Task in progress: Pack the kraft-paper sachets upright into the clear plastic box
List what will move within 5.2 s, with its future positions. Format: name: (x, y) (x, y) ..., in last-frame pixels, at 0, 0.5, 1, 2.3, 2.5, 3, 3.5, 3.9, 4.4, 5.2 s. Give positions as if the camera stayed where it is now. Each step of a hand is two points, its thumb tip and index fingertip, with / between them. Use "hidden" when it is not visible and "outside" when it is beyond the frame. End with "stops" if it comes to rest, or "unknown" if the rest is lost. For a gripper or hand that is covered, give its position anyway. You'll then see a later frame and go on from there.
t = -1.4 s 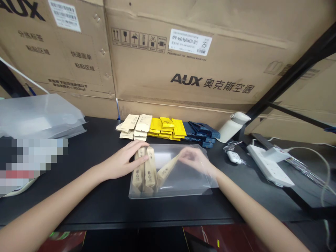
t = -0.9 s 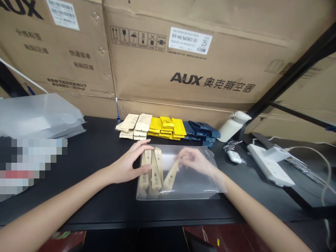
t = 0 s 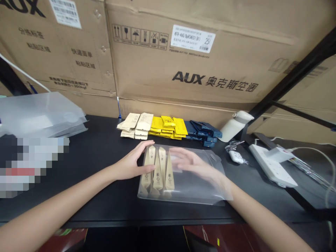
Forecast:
clear plastic box: (182, 174) (182, 176) (182, 176) (172, 165) (172, 165) (172, 165) (172, 166) (167, 164) (169, 167) (159, 166)
kraft-paper sachet: (170, 174) (171, 175) (169, 178) (159, 164) stops
kraft-paper sachet: (129, 121) (129, 121) (129, 121) (129, 121) (131, 121) (131, 118) (140, 115) (166, 149) (171, 154) (212, 159)
left hand: (154, 166)/(155, 143) (155, 167)/(156, 145) (156, 167)/(157, 145) (131, 135)/(126, 128) (132, 137)/(131, 133) (133, 137)/(132, 122) (131, 128)/(129, 120) (152, 160)/(152, 158) (155, 160)/(157, 163) (141, 161)/(138, 134)
right hand: (177, 168)/(170, 150) (178, 172)/(168, 160) (179, 176)/(166, 162) (180, 155)/(177, 152) (180, 155)/(177, 152) (180, 154)/(177, 152) (179, 156)/(175, 154) (180, 157)/(174, 156) (188, 149)/(187, 140) (210, 145)/(208, 140)

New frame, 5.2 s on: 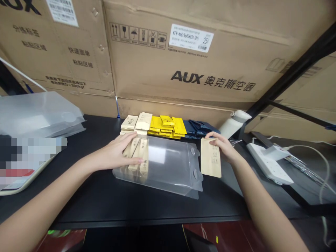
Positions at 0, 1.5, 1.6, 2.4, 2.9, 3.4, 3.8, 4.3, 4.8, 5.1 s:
clear plastic box: (159, 165) (181, 173) (179, 172) (181, 169) (181, 169) (181, 169) (181, 169) (181, 169) (176, 173) (173, 174)
kraft-paper sachet: (211, 157) (172, 163) (170, 161) (173, 159) stops
kraft-paper sachet: (129, 122) (129, 122) (129, 122) (130, 120) (126, 123) (124, 124) (124, 127) (116, 121) (158, 149) (160, 157)
left hand: (141, 160)/(137, 133) (154, 174)/(158, 145) (152, 171)/(157, 144) (130, 138)/(130, 135) (128, 135)/(127, 133) (125, 137)/(126, 123) (123, 136)/(126, 130) (113, 125)/(118, 119) (149, 152)/(149, 147) (152, 162)/(159, 153)
right hand: (209, 143)/(207, 139) (173, 163)/(170, 165) (175, 159)/(169, 158) (180, 153)/(174, 153) (179, 153)/(174, 154) (179, 154)/(174, 154) (179, 155)/(174, 153) (178, 155)/(174, 154) (172, 165)/(166, 157) (171, 170)/(163, 156)

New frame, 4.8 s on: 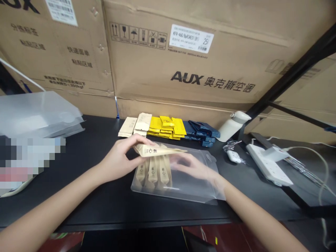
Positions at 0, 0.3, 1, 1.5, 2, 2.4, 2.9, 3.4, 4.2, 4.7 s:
clear plastic box: (176, 174) (172, 175) (171, 172) (172, 174) (173, 174) (156, 164) stops
kraft-paper sachet: (158, 150) (159, 158) (158, 157) (160, 157) (176, 147) (209, 153) (189, 155) (178, 165) (172, 161) (167, 161)
left hand: (148, 153)/(149, 147) (151, 163)/(159, 154) (146, 164)/(158, 153) (152, 161)/(162, 152) (155, 169)/(159, 147) (139, 166)/(144, 144) (138, 160)/(142, 146) (139, 156)/(142, 144) (142, 154)/(143, 144) (142, 154)/(144, 144)
right hand: (172, 166)/(165, 158) (170, 171)/(162, 157) (204, 151)/(205, 156) (185, 168)/(173, 151) (195, 142)/(186, 145) (209, 133)/(211, 146) (194, 147)/(196, 152) (192, 167)/(194, 165) (185, 149)/(184, 147) (183, 152)/(179, 150)

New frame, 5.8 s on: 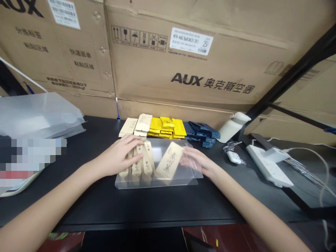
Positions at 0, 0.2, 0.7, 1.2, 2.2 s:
right hand: (181, 151)/(178, 150) (181, 151)/(179, 151) (180, 152)/(178, 152) (181, 152)/(179, 155) (179, 153)/(179, 157)

